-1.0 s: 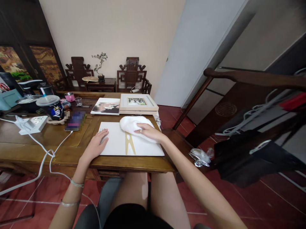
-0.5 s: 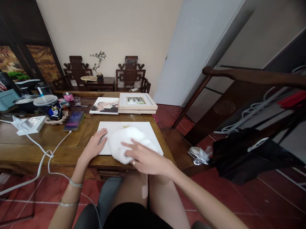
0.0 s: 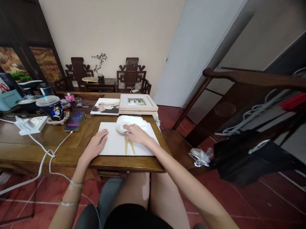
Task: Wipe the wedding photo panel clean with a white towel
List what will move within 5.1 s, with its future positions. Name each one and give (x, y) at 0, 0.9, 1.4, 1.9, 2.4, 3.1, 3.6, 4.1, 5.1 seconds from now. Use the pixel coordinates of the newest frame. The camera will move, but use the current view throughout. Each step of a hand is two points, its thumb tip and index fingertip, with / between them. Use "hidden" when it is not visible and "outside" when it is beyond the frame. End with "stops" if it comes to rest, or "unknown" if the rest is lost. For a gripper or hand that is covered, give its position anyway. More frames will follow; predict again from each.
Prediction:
white towel: (132, 125) (125, 124) (124, 124) (151, 132) (150, 134) (153, 148) (145, 122) (156, 153) (156, 150)
right hand: (128, 134)/(123, 134) (119, 129)/(116, 131) (122, 127)/(119, 129) (149, 139)/(151, 142) (152, 140)/(154, 142) (157, 162)/(159, 165) (142, 128)/(144, 131) (164, 169)/(158, 173) (162, 162)/(168, 165)

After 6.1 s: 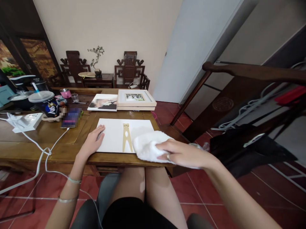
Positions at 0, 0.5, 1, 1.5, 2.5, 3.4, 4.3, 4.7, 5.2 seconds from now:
white towel: (154, 146) (141, 123) (133, 146) (128, 122) (118, 126) (114, 121) (151, 142) (148, 131) (148, 129)
left hand: (105, 134)/(106, 128) (105, 134)/(106, 128) (105, 134)/(106, 128) (105, 134)/(107, 128) (94, 125)/(97, 118) (105, 133)/(106, 128) stops
right hand: (159, 155)/(165, 158) (134, 125)/(135, 128) (136, 159)/(132, 162) (124, 128)/(121, 130) (110, 136)/(105, 134) (105, 122)/(104, 123) (155, 153)/(155, 157) (147, 135)/(149, 138) (146, 137)/(144, 140)

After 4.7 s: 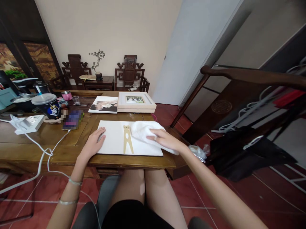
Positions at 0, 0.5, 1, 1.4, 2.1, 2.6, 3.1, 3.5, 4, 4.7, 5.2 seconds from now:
white towel: (149, 133) (149, 131) (151, 138) (144, 121) (151, 141) (145, 127) (151, 139) (145, 123) (142, 129) (137, 139) (134, 124)
right hand: (147, 137)/(149, 140) (146, 139)/(145, 142) (153, 143)/(150, 144) (140, 123)/(141, 126) (153, 147)/(151, 147) (144, 134)/(147, 138) (155, 145)/(153, 147) (142, 124)/(142, 127) unknown

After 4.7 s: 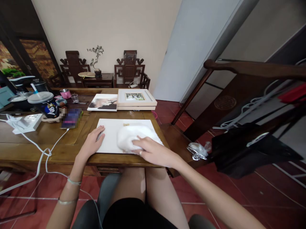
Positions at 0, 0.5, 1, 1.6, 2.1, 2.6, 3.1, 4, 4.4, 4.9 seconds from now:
white towel: (136, 138) (134, 122) (129, 142) (127, 122) (122, 153) (125, 123) (115, 144) (139, 133) (148, 129) (146, 129)
left hand: (105, 134)/(106, 129) (105, 134)/(106, 129) (105, 134)/(106, 129) (105, 134)/(107, 129) (105, 134)/(106, 129) (105, 133)/(106, 129) (96, 127)/(101, 123) (105, 134)/(106, 129) stops
right hand: (137, 149)/(135, 154) (130, 127)/(130, 130) (132, 157)/(126, 161) (121, 131)/(117, 130) (125, 172)/(118, 174) (119, 129)/(116, 129) (120, 157)/(118, 161) unknown

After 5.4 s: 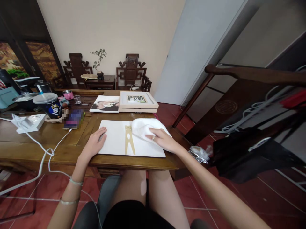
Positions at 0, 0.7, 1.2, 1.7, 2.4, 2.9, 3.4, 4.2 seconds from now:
white towel: (149, 129) (147, 129) (149, 135) (152, 130) (155, 144) (147, 122) (156, 152) (130, 121)
right hand: (147, 135)/(151, 139) (147, 130)/(144, 132) (149, 143)/(154, 147) (152, 132)/(150, 134) (158, 150)/(163, 153) (143, 124)/(144, 127) (159, 162)/(161, 164) (125, 119)/(124, 121)

